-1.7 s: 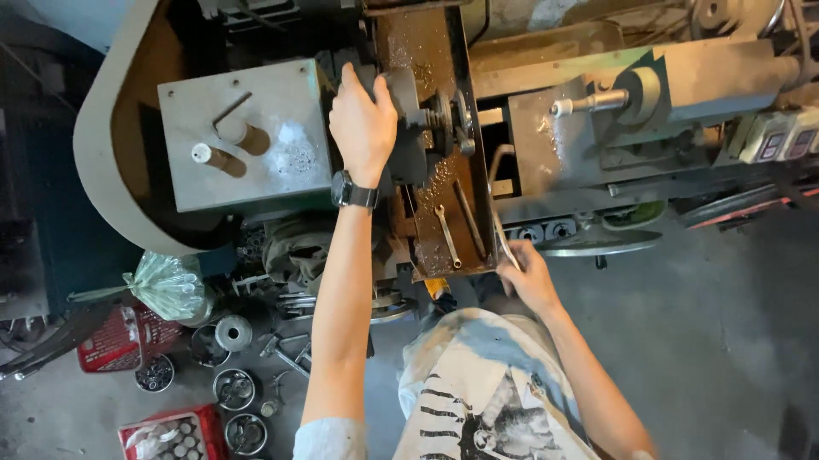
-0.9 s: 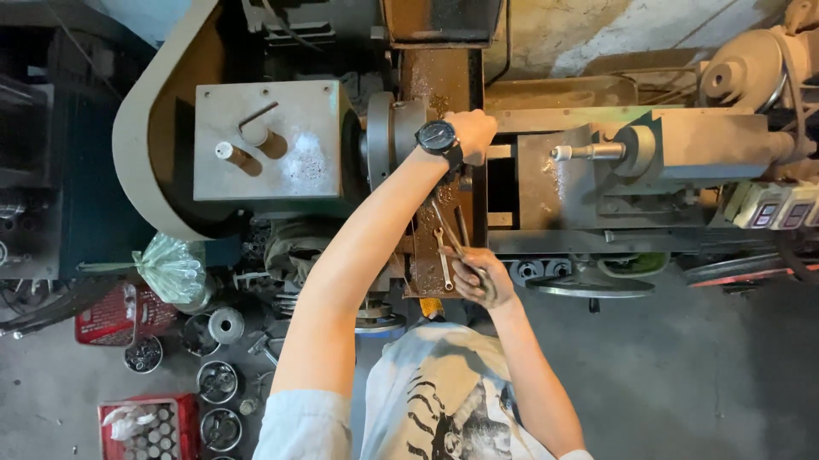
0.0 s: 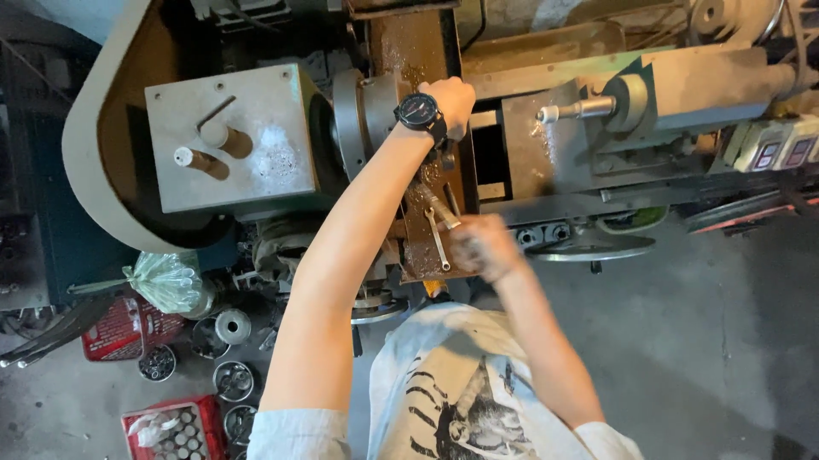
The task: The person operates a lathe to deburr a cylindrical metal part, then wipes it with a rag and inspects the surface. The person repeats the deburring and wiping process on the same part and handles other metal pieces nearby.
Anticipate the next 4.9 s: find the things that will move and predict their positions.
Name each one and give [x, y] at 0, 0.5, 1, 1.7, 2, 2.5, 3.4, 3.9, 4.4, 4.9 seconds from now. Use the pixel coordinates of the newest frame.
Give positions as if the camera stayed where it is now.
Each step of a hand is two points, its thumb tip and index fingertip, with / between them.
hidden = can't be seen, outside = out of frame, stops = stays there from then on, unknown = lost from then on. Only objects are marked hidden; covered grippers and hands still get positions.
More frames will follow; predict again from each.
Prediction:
shiny hollow metal cylinder: hidden hidden hidden hidden [485, 97] [445, 298] [456, 292] [389, 325] [267, 178] [267, 152]
spoon-shaped metal tool with long handle: [440, 210] [437, 210] [427, 211] [488, 278] [472, 211] [472, 226] stops
dirty olive-gray rag: [284, 249] [284, 249] [284, 249] [284, 249] [284, 249] [284, 249] [284, 249] [284, 249] [333, 261] [274, 302]
left hand: [451, 127]/[456, 120] [452, 131]/[453, 123] [466, 138]/[458, 115] [499, 112]/[479, 100] [506, 119]/[491, 68] [461, 296]/[440, 291] [462, 314]/[445, 299] [395, 323]/[380, 314] [285, 184]/[259, 162] [214, 322]/[193, 289]
right hand: [454, 232]/[441, 231] [445, 233]/[437, 232] [433, 236]/[423, 231] [486, 274]/[472, 273] [479, 248]/[481, 219] [463, 142]/[453, 123] [472, 282]/[453, 262] [411, 274]/[406, 257] [333, 232]/[334, 234] [293, 321]/[291, 318]

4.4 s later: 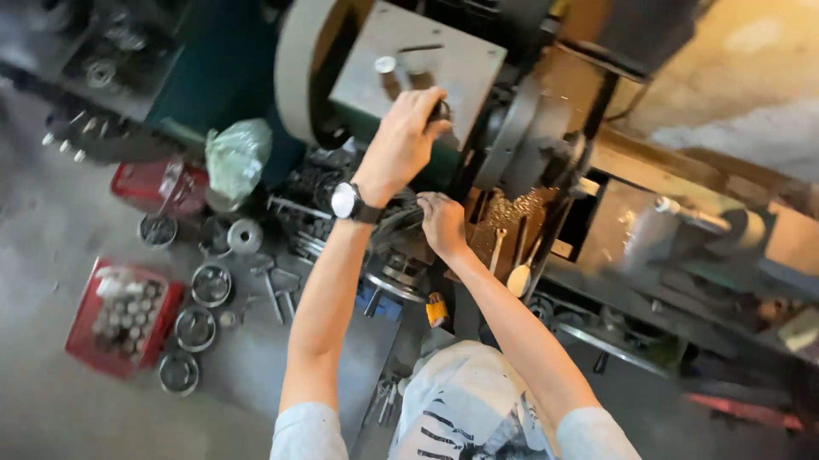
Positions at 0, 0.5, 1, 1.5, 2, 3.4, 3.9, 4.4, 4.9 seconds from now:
shiny hollow metal cylinder: [439, 112] [444, 96] stops
dirty olive-gray rag: [402, 220] [371, 214] [364, 279] [444, 288] [370, 289] [398, 202] stops
left hand: [449, 125]/[445, 95] [316, 200]/[307, 166] [385, 292]/[372, 277] [383, 330]/[345, 317] [356, 287]/[346, 279] [424, 209]/[400, 180] [545, 356]/[545, 331] [547, 350]/[542, 328] [573, 364]/[563, 340]
right hand: [418, 197]/[416, 199] [383, 236]/[382, 233] [385, 378]/[376, 296] [456, 273]/[447, 251] [411, 370]/[401, 320] [698, 405]/[695, 405] [805, 366]/outside outside [763, 335]/[788, 328]

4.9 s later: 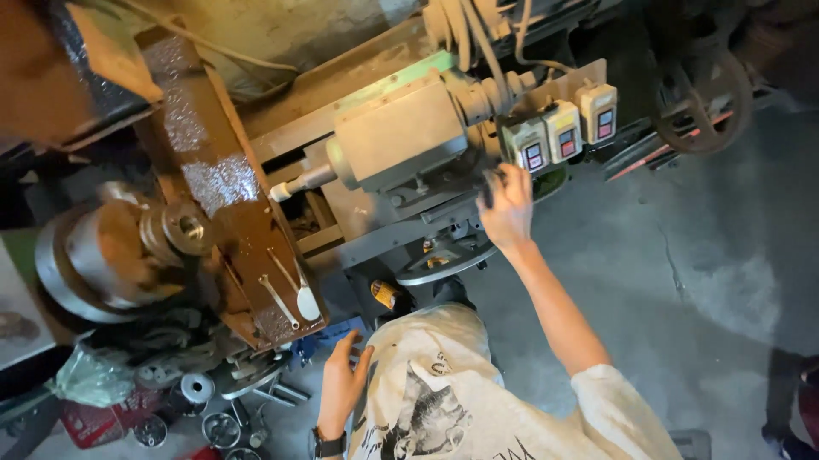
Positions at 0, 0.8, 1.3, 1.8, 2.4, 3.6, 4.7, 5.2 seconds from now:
thin dark deburring tool: [488, 192] [396, 303] [366, 290] [272, 296] [276, 290] [227, 233] [247, 226] [240, 221]
left hand: [370, 349]/[358, 330] [375, 297]/[378, 294] [327, 354]/[330, 341] [299, 412]/[302, 400] [267, 414]/[274, 404] outside outside outside
right hand: [483, 190]/[488, 171] [404, 298]/[403, 291] [355, 282]/[357, 275] [276, 296]/[272, 296] [282, 292]/[280, 292] [227, 232]/[200, 225] [238, 229]/[223, 229] unknown

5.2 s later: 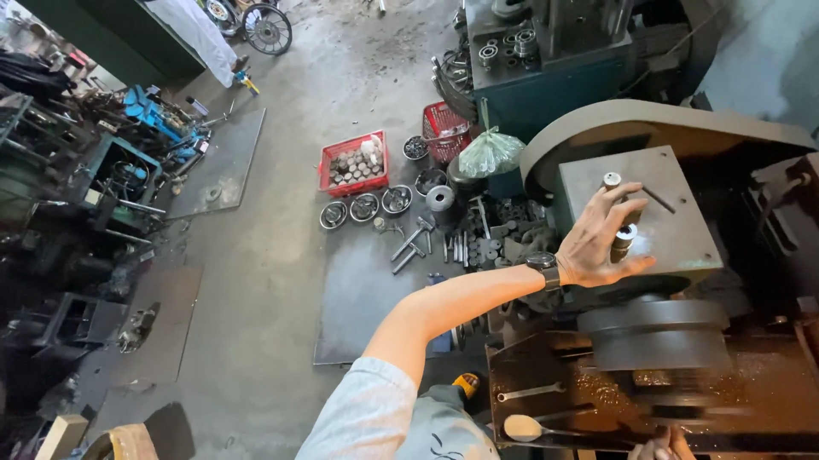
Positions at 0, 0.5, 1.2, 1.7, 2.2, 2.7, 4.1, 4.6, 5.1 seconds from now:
thin dark deburring tool: [657, 451] [662, 440] [663, 447] [665, 449] [665, 459] outside outside outside outside
left hand: [653, 263]/[647, 201] [650, 260]/[646, 205] [651, 261]/[646, 207] [651, 262]/[647, 207] [652, 260]/[649, 208] [652, 262]/[647, 209] [669, 260]/[670, 210] [670, 260]/[673, 209] [658, 262]/[673, 219]

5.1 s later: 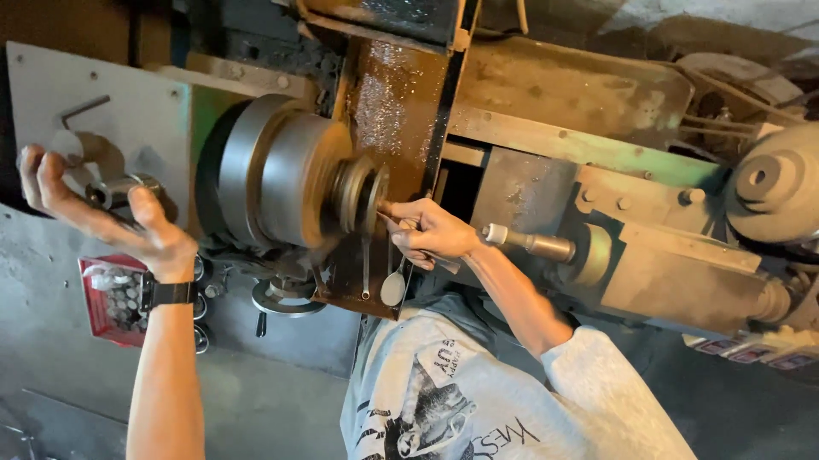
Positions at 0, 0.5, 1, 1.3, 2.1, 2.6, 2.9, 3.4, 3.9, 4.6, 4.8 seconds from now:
thin dark deburring tool: [412, 239] [414, 242] [416, 244] [417, 246] [416, 245] [416, 245] [420, 247] [416, 238] [422, 248] [421, 253] [423, 245]
left hand: [136, 192]/[49, 163] [137, 197]/[60, 165] [130, 205]/[52, 208] [139, 200]/[64, 170] [136, 201]/[64, 171] [141, 203]/[68, 165] [138, 200]/[59, 167] [147, 195]/[54, 168] [158, 191]/[47, 175] [143, 198]/[41, 182] [148, 196]/[42, 182]
right hand: [389, 238]/[401, 242] [397, 244]/[408, 242] [399, 246]/[411, 244] [394, 244]/[385, 245] [400, 247]/[409, 243] [400, 248]/[379, 242] [399, 246]/[373, 231] [404, 245]/[376, 219] [402, 248]/[371, 214] [399, 244]/[383, 239] [404, 242]/[386, 231]

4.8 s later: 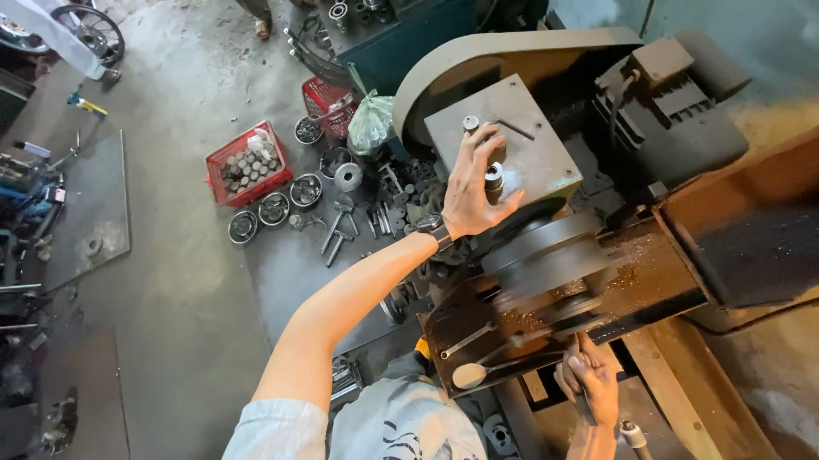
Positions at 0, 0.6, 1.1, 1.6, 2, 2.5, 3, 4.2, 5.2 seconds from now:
left hand: [521, 188]/[504, 138] [522, 189]/[505, 140] [524, 189]/[506, 140] [525, 190]/[505, 139] [527, 191]/[507, 139] [527, 190]/[507, 140] [526, 190]/[507, 140] [542, 187]/[533, 144] [530, 184]/[521, 143]
right hand: [568, 358]/[563, 338] [570, 358]/[569, 317] [574, 361]/[575, 323] [576, 361]/[574, 322] [574, 356]/[572, 322] [573, 356]/[567, 348] [572, 360]/[570, 324] [569, 353]/[562, 333] [568, 358]/[566, 344]

